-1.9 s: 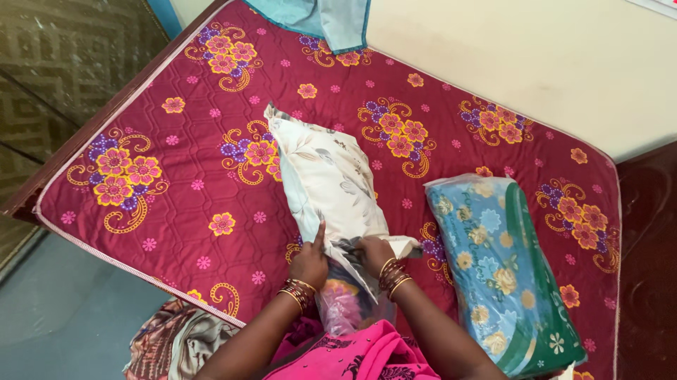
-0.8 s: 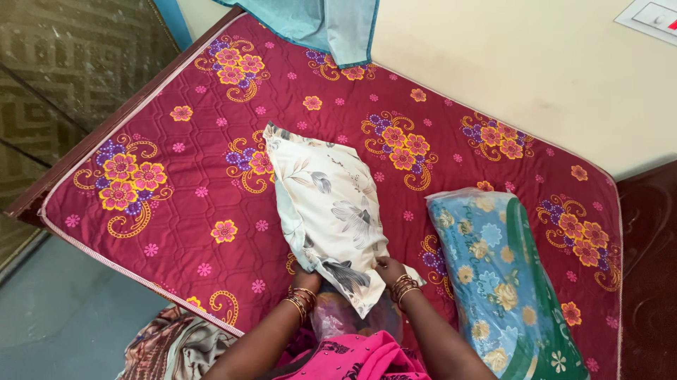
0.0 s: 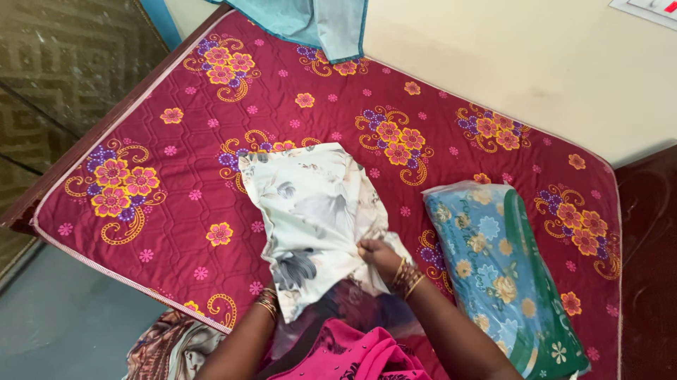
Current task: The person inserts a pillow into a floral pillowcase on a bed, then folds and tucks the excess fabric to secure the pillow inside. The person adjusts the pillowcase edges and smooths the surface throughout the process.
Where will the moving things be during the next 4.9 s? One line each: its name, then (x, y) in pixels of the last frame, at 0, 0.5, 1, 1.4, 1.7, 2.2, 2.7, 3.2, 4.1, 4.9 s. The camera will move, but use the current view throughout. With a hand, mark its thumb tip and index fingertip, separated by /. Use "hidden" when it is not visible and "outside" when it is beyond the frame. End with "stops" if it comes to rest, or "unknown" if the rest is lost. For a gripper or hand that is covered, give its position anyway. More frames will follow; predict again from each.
white floral pillowcase: (315, 216) (320, 207) (317, 194) (326, 182) (341, 174) (342, 154) (357, 135) (361, 132) (350, 130) (308, 204)
plastic-wrapped pillow with pink and orange flowers: (349, 306) (346, 288) (316, 262) (334, 239) (347, 230) (327, 210) (343, 182) (340, 174) (321, 168) (325, 164)
left hand: (296, 260)/(304, 259) (288, 240)/(297, 238) (250, 243)/(260, 239) (277, 226)/(286, 221) (293, 221)/(301, 217) (266, 192)/(275, 186) (267, 192)/(273, 186) (268, 188)/(282, 188) (299, 204)/(287, 194) (299, 190)/(293, 194)
right hand: (357, 252)/(353, 252) (400, 219)/(393, 228) (393, 232)/(382, 231) (404, 228)/(395, 223) (406, 224)/(398, 219) (406, 227)/(401, 219) (410, 217)/(407, 208) (411, 217)/(402, 211) (402, 217)/(398, 220) (345, 207)/(363, 169)

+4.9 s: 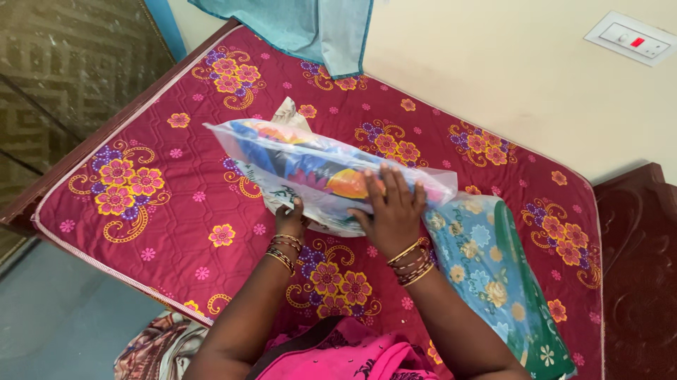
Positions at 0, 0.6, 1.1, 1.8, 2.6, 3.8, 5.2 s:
white floral pillowcase: (307, 211) (293, 190) (301, 173) (321, 203) (300, 209) (283, 200) (284, 212)
plastic-wrapped pillow with pink and orange flowers: (328, 171) (363, 176) (379, 174) (398, 222) (376, 229) (327, 277) (303, 294)
left hand: (299, 197)/(292, 201) (326, 196)/(326, 200) (337, 163)/(342, 157) (338, 254)/(333, 239) (316, 247)/(307, 246) (309, 266)/(289, 242) (282, 295)/(283, 294)
right hand: (349, 209)/(369, 173) (394, 220)/(408, 175) (406, 224)/(441, 199) (418, 222)/(420, 218) (392, 229)/(388, 233) (316, 238)/(315, 229) (315, 262)/(317, 262)

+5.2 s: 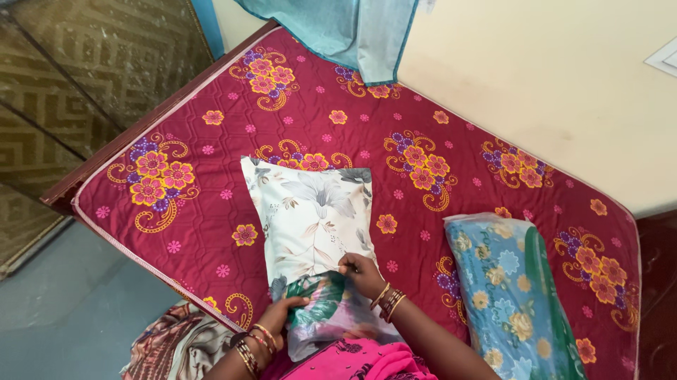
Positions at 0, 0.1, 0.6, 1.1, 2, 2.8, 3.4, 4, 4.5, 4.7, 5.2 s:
white floral pillowcase: (313, 216) (313, 221) (316, 211) (324, 223) (320, 229) (316, 229) (316, 233) (321, 237) (321, 236) (323, 234) (325, 226)
plastic-wrapped pillow with pink and orange flowers: (326, 301) (328, 303) (324, 288) (324, 301) (328, 313) (345, 315) (351, 319) (360, 324) (360, 324) (361, 324) (351, 322)
left hand: (306, 300)/(306, 299) (306, 302)/(311, 306) (296, 277)/(310, 276) (304, 282)/(276, 249) (336, 285)/(335, 276) (358, 287)/(357, 276) (360, 290)/(366, 283) (377, 294)/(375, 285) (378, 295)/(376, 289) (377, 298)/(382, 279) (367, 289)/(379, 274)
right hand: (340, 270)/(342, 269) (340, 271)/(342, 272) (346, 256)/(344, 256) (342, 267)/(344, 267) (350, 284)/(351, 278) (382, 283)/(377, 275) (387, 286)/(383, 277) (390, 292)/(388, 288) (385, 295)/(391, 294) (388, 296)/(386, 291) (380, 285)/(382, 285)

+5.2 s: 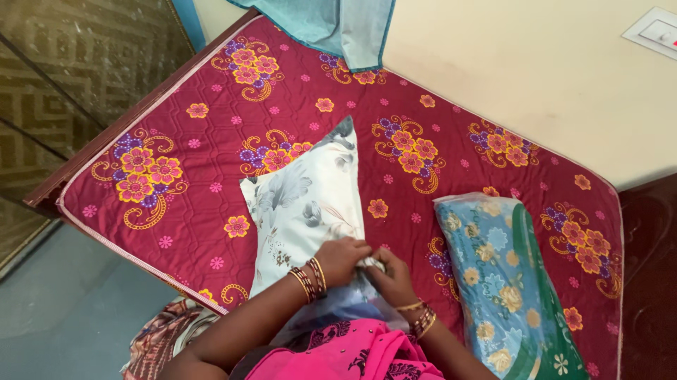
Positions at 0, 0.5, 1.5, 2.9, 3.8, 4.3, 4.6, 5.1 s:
white floral pillowcase: (309, 211) (301, 177) (319, 150) (330, 147) (338, 167) (345, 169) (345, 169) (352, 170)
plastic-wrapped pillow with pink and orange flowers: (341, 304) (345, 265) (341, 239) (340, 239) (346, 241) (349, 222) (348, 217) (353, 214)
left hand: (354, 271)/(365, 256) (341, 200)/(343, 186) (325, 173)/(324, 160) (361, 177)/(359, 149) (385, 196)/(388, 179) (392, 207)/(394, 194) (396, 200)/(409, 176) (399, 210)/(397, 205)
right hand: (368, 267)/(370, 266) (374, 223)/(368, 209) (373, 221)/(368, 211) (376, 170)/(381, 155) (414, 154)/(417, 158) (438, 153)/(435, 157) (431, 158)/(440, 157) (445, 164)/(454, 158)

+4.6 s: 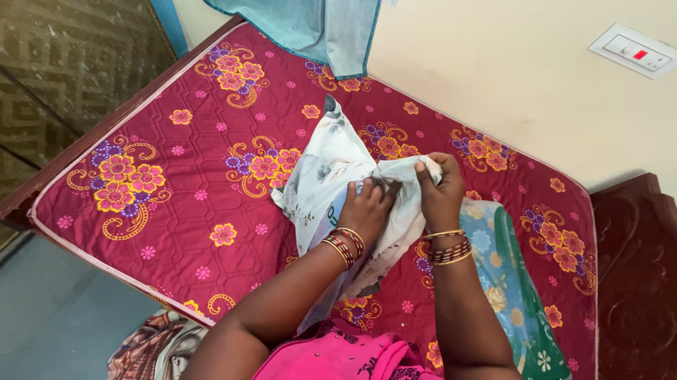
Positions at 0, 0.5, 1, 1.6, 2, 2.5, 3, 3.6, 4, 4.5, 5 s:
white floral pillowcase: (333, 174) (340, 175) (340, 177) (338, 179) (339, 182) (342, 182) (342, 184) (346, 182) (344, 183) (340, 181) (342, 160)
plastic-wrapped pillow with pink and orange flowers: (336, 222) (341, 220) (340, 220) (341, 223) (344, 226) (357, 268) (360, 265) (360, 261) (357, 267) (356, 264) (369, 251)
left hand: (383, 205)/(396, 181) (387, 214)/(384, 210) (383, 214)/(384, 207) (387, 220)/(389, 208) (389, 221)/(394, 210) (393, 221)/(406, 188) (388, 216)/(393, 208) (392, 216)/(396, 211) (395, 225)/(403, 210) (389, 209)/(388, 206) (394, 160)/(389, 161)
right hand: (418, 164)/(426, 162) (431, 169)/(440, 163) (419, 204)/(415, 199) (389, 186)/(398, 184) (398, 203)/(407, 206) (403, 208)/(403, 203) (414, 224)/(423, 222) (423, 225)/(424, 220) (405, 225)/(407, 221) (392, 239)/(413, 223) (420, 185)/(424, 178)

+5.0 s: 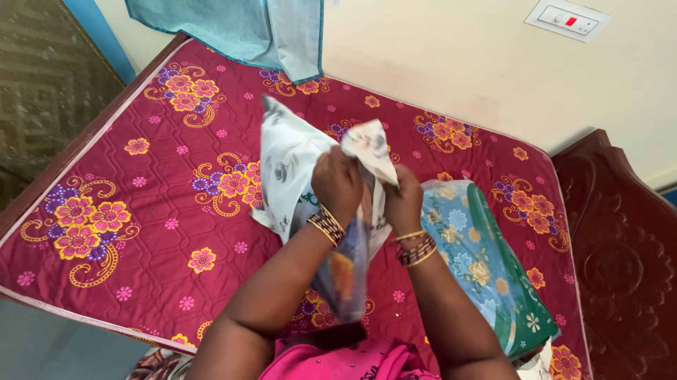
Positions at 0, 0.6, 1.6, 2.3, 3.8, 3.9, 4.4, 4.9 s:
white floral pillowcase: (301, 164) (282, 158) (284, 149) (285, 149) (274, 152) (274, 155) (271, 159) (267, 147)
plastic-wrapped pillow with pink and orange flowers: (344, 248) (356, 214) (324, 216) (327, 223) (304, 204) (304, 205) (282, 203) (269, 186)
left hand: (351, 155)/(347, 157) (297, 138)/(292, 137) (260, 131)/(251, 134) (335, 187)/(333, 162) (327, 180)/(324, 178) (317, 176)/(317, 173) (332, 191)/(337, 185) (339, 196)/(339, 162)
right hand: (382, 175)/(385, 167) (348, 163)/(354, 148) (319, 200)/(333, 173) (330, 194)/(326, 172) (342, 192)/(347, 186) (348, 193)/(351, 188) (347, 195)/(354, 192) (353, 189)/(358, 188)

